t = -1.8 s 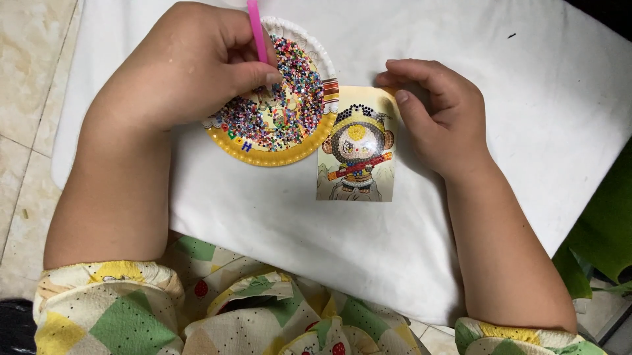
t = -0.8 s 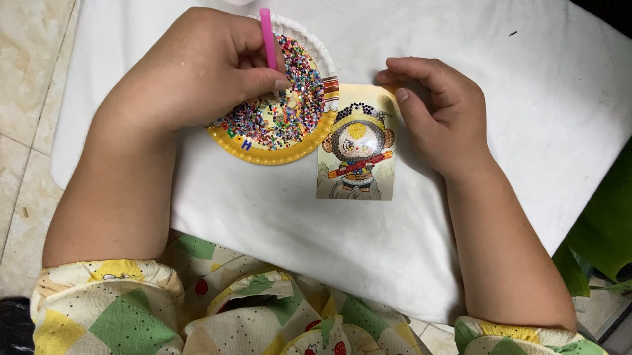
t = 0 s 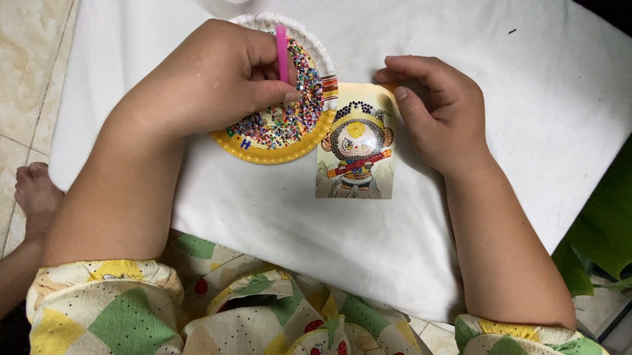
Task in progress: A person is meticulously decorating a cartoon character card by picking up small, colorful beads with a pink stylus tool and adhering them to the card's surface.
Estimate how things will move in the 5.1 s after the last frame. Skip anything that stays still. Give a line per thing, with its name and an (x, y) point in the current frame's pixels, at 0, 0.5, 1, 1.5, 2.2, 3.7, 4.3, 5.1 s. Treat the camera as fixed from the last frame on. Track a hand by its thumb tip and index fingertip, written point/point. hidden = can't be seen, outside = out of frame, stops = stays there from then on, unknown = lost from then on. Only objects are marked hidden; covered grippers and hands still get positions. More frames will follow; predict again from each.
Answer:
pink stylus pen: (283, 59) (286, 50) (374, 48) (379, 56) (380, 58) (380, 58) (383, 61) (302, 54)
left hand: (293, 97)/(286, 96) (302, 93)/(308, 91) (386, 85)/(386, 81) (388, 91)/(388, 87) (386, 91)/(386, 88) (387, 90)/(387, 84) (388, 93)/(387, 88) (320, 94)/(292, 101)
right hand: (402, 89)/(390, 65) (402, 90)/(390, 65) (411, 83)/(399, 59) (415, 83)/(401, 54) (412, 84)/(400, 56) (420, 80)/(401, 57) (419, 82)/(400, 59) (411, 78)/(396, 59)

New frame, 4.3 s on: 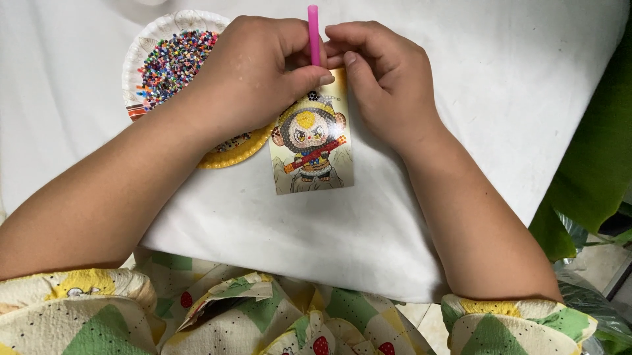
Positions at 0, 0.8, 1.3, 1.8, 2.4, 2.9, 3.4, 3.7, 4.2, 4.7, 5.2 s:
pink stylus pen: (315, 40) (216, 45) (218, 66) (203, 66) (208, 65) (221, 76) (232, 88) (244, 104) (206, 68) (128, 11) (190, 38)
left hand: (327, 74)/(325, 68) (245, 85)/(217, 97) (231, 98)/(231, 110) (226, 81)/(233, 96) (228, 82)/(231, 95) (231, 78)/(217, 92) (240, 94)/(222, 108) (252, 112)/(234, 117) (209, 73)/(216, 81) (174, 36)/(179, 44) (212, 56)/(214, 43)

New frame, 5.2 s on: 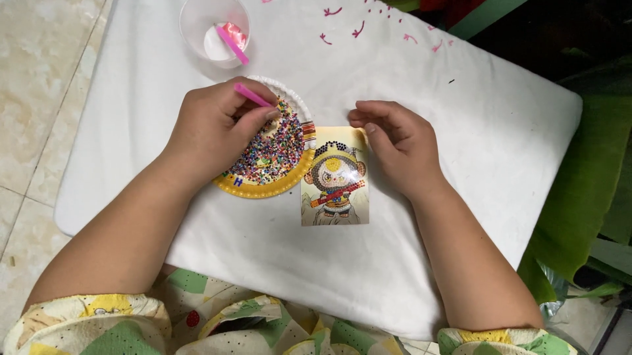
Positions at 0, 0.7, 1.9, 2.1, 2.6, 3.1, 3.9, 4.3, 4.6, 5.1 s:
pink stylus pen: (256, 98) (235, 89) (310, 125) (342, 121) (343, 122) (325, 104) (249, 135) (224, 88) (242, 99) (246, 102)
left hand: (269, 112)/(273, 103) (256, 107)/(254, 102) (330, 145)/(323, 137) (352, 141)/(348, 135) (350, 140)/(343, 135) (342, 122)/(335, 118) (251, 153)/(226, 163) (246, 106)/(245, 108) (263, 112)/(262, 112) (265, 114)/(264, 115)

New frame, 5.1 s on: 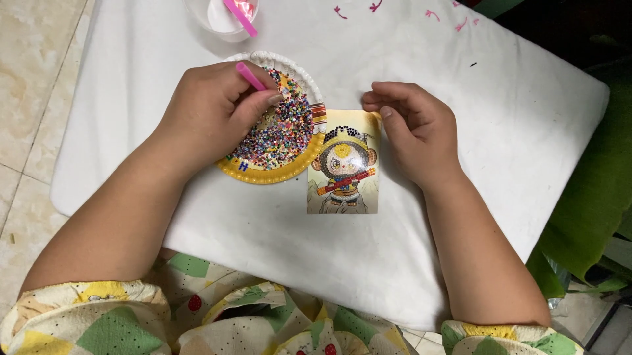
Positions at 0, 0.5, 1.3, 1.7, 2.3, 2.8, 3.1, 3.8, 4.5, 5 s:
pink stylus pen: (254, 80) (251, 77) (241, 70) (250, 72) (262, 83) (265, 86) (242, 68) (353, 110) (356, 112) (321, 174)
left hand: (274, 93)/(272, 95) (271, 92)/(271, 94) (259, 79)/(264, 92) (267, 89)/(268, 96) (282, 99)/(281, 94) (284, 101)/(282, 95) (272, 86)/(270, 81) (362, 130)/(357, 125) (363, 128)/(348, 126) (293, 173)/(321, 168)

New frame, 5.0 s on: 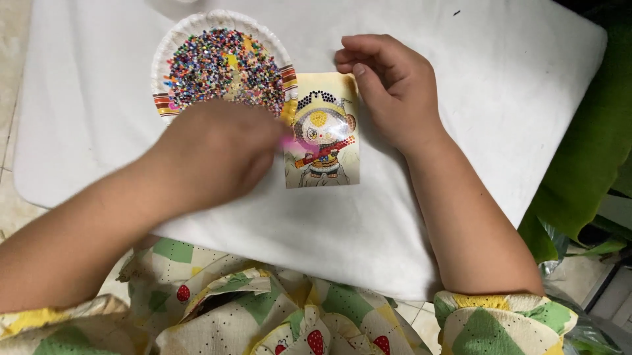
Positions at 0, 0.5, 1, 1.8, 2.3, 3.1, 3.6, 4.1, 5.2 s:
pink stylus pen: (294, 145) (273, 188) (275, 194) (235, 143) (293, 184) (262, 92) (247, 68) (231, 61) (208, 38)
left hand: (263, 145)/(293, 138) (239, 173)/(256, 161) (232, 185)/(250, 173) (206, 132)/(209, 125) (264, 166)/(273, 157) (236, 101)/(229, 102) (253, 67)/(248, 79) (256, 51)/(264, 70) (238, 34)/(247, 17)

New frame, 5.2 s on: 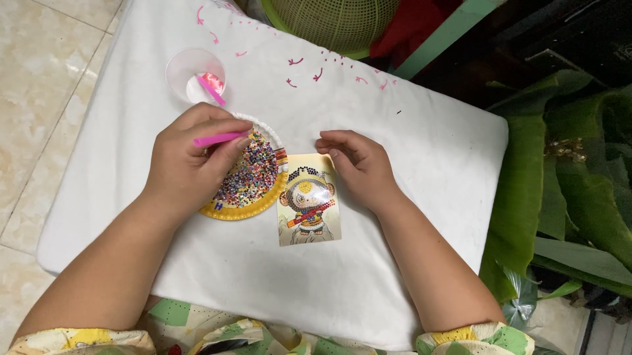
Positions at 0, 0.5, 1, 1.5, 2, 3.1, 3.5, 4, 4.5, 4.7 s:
pink stylus pen: (221, 138) (222, 123) (235, 137) (243, 151) (242, 156) (223, 132) (226, 141) (197, 123) (212, 128) (217, 128)
left hand: (242, 135)/(250, 125) (240, 140)/(242, 122) (242, 135)/(249, 151) (250, 146)/(259, 161) (250, 150)/(255, 173) (231, 137)/(234, 143) (238, 138)/(232, 157) (210, 118)/(208, 142) (224, 133)/(215, 148) (228, 134)/(220, 148)

